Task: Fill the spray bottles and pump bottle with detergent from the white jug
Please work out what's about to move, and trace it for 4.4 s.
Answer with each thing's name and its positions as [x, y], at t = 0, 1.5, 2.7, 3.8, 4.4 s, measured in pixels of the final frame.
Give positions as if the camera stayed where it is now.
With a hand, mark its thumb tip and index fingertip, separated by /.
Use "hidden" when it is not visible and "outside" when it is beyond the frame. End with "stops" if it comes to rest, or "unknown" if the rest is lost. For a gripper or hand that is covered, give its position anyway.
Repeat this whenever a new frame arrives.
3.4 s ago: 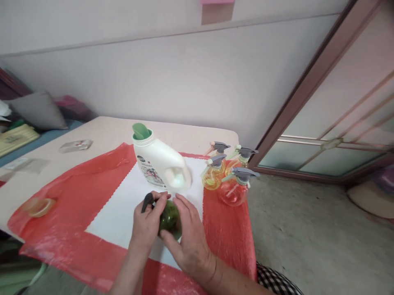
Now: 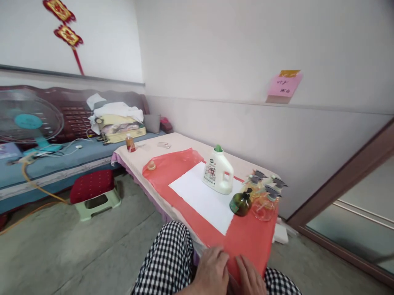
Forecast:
left hand: [222, 267]/[230, 259] [211, 266]/[219, 248] [219, 270]/[220, 247] stops

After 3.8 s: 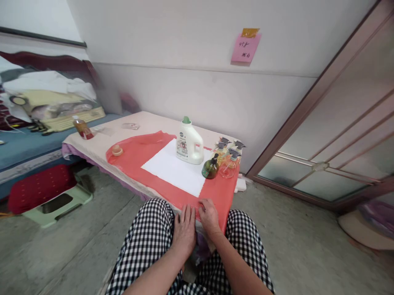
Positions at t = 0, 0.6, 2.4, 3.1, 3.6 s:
right hand: [196, 204]/[198, 199] [196, 204]/[198, 199] [300, 263]/[303, 259] [201, 219]/[203, 212] [196, 212]/[197, 206]

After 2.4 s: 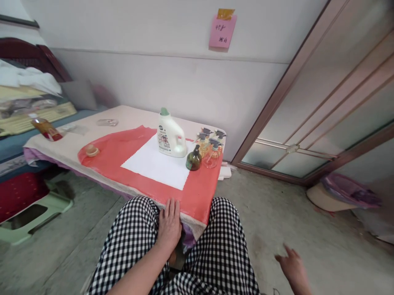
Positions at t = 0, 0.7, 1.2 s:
right hand: [274, 235]/[277, 231] [185, 211]/[188, 204] [180, 205]/[181, 199]

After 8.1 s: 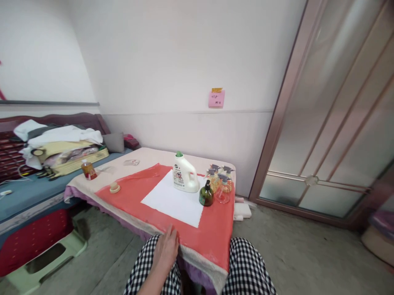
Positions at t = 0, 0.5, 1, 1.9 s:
left hand: [174, 236]/[176, 232] [174, 237]/[177, 234] [175, 237]/[177, 225] [180, 236]/[166, 214]

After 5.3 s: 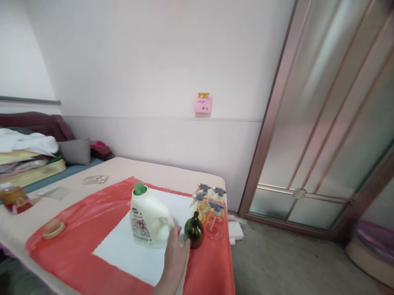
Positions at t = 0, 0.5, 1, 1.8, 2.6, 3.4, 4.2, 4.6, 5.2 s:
dark green bottle: [194, 233] [196, 231] [193, 229] [194, 245] [173, 251] [173, 237] [171, 240] stops
black pump head with white tube: [196, 216] [197, 216] [190, 216] [185, 225] [147, 217] [143, 215] stops
left hand: [186, 240]/[182, 229] [197, 241]/[190, 219] [196, 231]/[194, 218] [193, 229]/[192, 224] [161, 215]/[164, 223] [157, 210]/[161, 218] [157, 210]/[159, 217] [156, 209]/[159, 216] [158, 212]/[159, 219]

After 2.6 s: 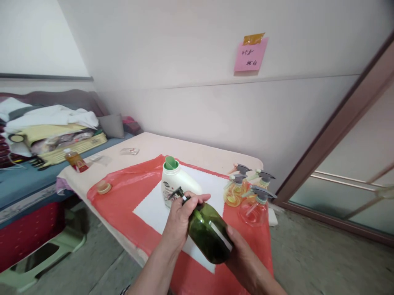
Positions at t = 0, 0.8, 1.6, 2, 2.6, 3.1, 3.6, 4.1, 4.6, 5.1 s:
dark green bottle: [209, 234] [209, 218] [208, 221] [210, 220] [208, 222] [221, 215] [205, 174] [185, 155] [170, 146] [163, 146]
black pump head with white tube: [180, 195] [176, 192] [175, 190] [174, 191] [175, 191] [163, 192] [163, 194] stops
left hand: [198, 196]/[201, 205] [192, 190]/[195, 198] [192, 189]/[193, 197] [190, 188]/[193, 196] [193, 191]/[194, 198] [163, 180]/[168, 186] [164, 181]/[167, 187] [160, 181]/[166, 184] [150, 182]/[164, 186] [147, 184]/[165, 187]
right hand: [226, 223]/[209, 217] [216, 234]/[218, 211] [228, 214]/[207, 212] [224, 236]/[220, 208] [226, 223]/[214, 212] [238, 224]/[232, 206] [219, 179]/[221, 163] [189, 155]/[193, 137] [166, 142]/[173, 129] [156, 145]/[159, 131]

